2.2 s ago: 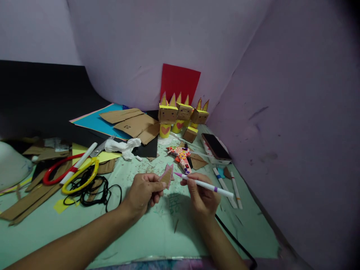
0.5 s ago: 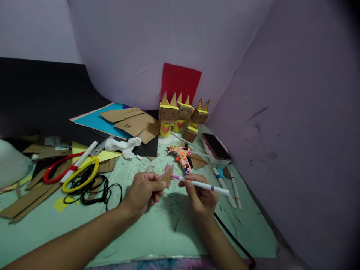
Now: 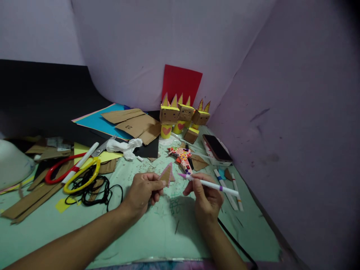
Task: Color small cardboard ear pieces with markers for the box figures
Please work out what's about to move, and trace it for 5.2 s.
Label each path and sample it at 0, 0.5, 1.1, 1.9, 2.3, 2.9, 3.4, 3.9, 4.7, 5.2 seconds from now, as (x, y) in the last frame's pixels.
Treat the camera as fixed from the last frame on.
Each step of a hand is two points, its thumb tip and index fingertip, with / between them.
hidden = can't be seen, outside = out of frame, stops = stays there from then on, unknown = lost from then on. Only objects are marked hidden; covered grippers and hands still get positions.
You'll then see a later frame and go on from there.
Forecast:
white marker with purple tip: (209, 184) (190, 173) (187, 170) (203, 170) (195, 175) (192, 175) (199, 171) (194, 175) (207, 170) (207, 169)
left hand: (168, 182)/(162, 186) (168, 182)/(162, 186) (165, 179)/(162, 184) (169, 180)/(164, 189) (169, 181)/(165, 191) (169, 182)/(165, 193) (169, 183)/(164, 195) (168, 183)/(164, 194) (168, 182)/(164, 191) (168, 182)/(164, 190)
right hand: (195, 180)/(193, 177) (175, 174)/(179, 165) (171, 169)/(174, 165) (192, 165)/(186, 167) (183, 173)/(179, 179) (181, 173)/(178, 176) (187, 167)/(184, 168) (183, 173)/(179, 177) (195, 165)/(191, 166) (196, 163)/(192, 164)

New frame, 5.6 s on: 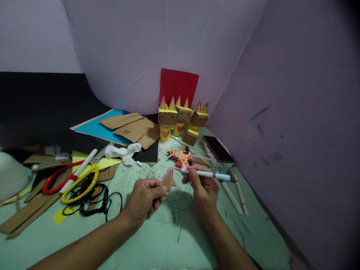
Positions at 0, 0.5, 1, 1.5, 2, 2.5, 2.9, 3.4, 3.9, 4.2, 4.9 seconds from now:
white marker with purple tip: (202, 173) (203, 174) (205, 174) (202, 175) (201, 175) (196, 178) (196, 178) (196, 178) (195, 179) (200, 175) (198, 176)
right hand: (191, 171)/(188, 170) (191, 171)/(188, 175) (193, 171)/(188, 173) (190, 173)/(187, 175) (189, 173)/(186, 174) (184, 177)/(181, 181) (183, 178)/(181, 183) (183, 179)/(181, 182) (184, 178)/(181, 184) (188, 171)/(186, 172) (189, 174)/(185, 180)

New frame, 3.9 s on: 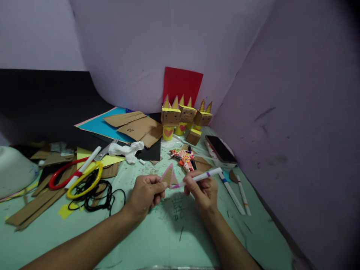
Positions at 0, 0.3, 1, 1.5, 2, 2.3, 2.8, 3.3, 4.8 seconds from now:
white marker with purple tip: (199, 178) (203, 174) (201, 175) (205, 168) (207, 170) (193, 172) (189, 177) (217, 169) (197, 180)
left hand: (170, 182)/(164, 190) (170, 183)/(166, 191) (170, 182)/(165, 190) (171, 180)/(165, 189) (172, 185)/(168, 191) (173, 187)/(170, 192) (174, 190)/(171, 197) (169, 185)/(168, 195) (175, 185)/(168, 198)
right hand: (187, 177)/(184, 182) (192, 170)/(189, 171) (192, 173)/(188, 179) (196, 163)/(192, 161) (190, 166)/(192, 158) (181, 176)/(182, 161) (173, 180)/(178, 169) (206, 163)/(199, 161) (183, 179)/(176, 182)

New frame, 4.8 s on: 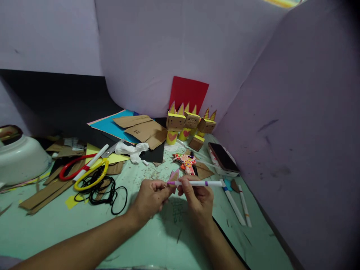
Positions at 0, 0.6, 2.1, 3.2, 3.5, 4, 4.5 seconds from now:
white marker with purple tip: (197, 183) (200, 182) (215, 179) (212, 181) (209, 181) (202, 184) (202, 185)
right hand: (184, 180)/(177, 183) (188, 178)/(183, 178) (200, 172)/(196, 170) (200, 175)/(194, 176) (197, 177)/(191, 179) (191, 181)/(185, 185) (191, 182)/(185, 187)

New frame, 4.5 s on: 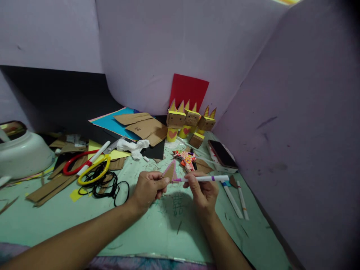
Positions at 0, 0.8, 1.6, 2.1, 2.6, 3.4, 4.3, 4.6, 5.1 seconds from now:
white marker with purple tip: (201, 178) (205, 178) (203, 179) (218, 174) (191, 177) (194, 168) (184, 181) stops
pink-edged cardboard ear triangle: (170, 171) (170, 171) (169, 171) (169, 170) (164, 171) (164, 170) (152, 165) stops
left hand: (171, 178)/(167, 187) (172, 179)/(167, 188) (171, 179)/(166, 188) (171, 177)/(165, 183) (165, 177)/(164, 181) (165, 175)/(161, 181) (149, 166)/(156, 172) (152, 184)/(156, 180) (165, 181)/(168, 180)
right hand: (191, 176)/(185, 180) (193, 175)/(188, 173) (191, 176)/(185, 179) (204, 164)/(200, 160) (182, 178)/(183, 167) (184, 166)/(181, 165) (177, 184)/(178, 173) stops

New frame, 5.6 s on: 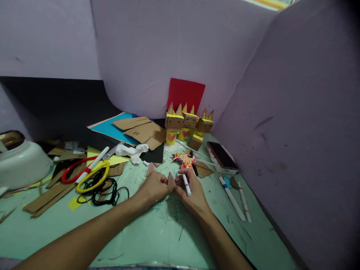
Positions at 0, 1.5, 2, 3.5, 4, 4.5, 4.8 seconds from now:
white marker with purple tip: (186, 184) (207, 183) (203, 186) (201, 187) (210, 184) (200, 182) (221, 184)
pink-edged cardboard ear triangle: (171, 181) (176, 184) (177, 183) (176, 183) (177, 182) (178, 182) (176, 179)
left hand: (175, 181)/(167, 190) (175, 189)/(172, 191) stops
right hand: (176, 188)/(178, 174) (195, 178)/(194, 177) (191, 180)/(189, 182) (188, 183)/(186, 186) (196, 175)/(196, 169) (185, 178)/(193, 174) (210, 174)/(200, 171)

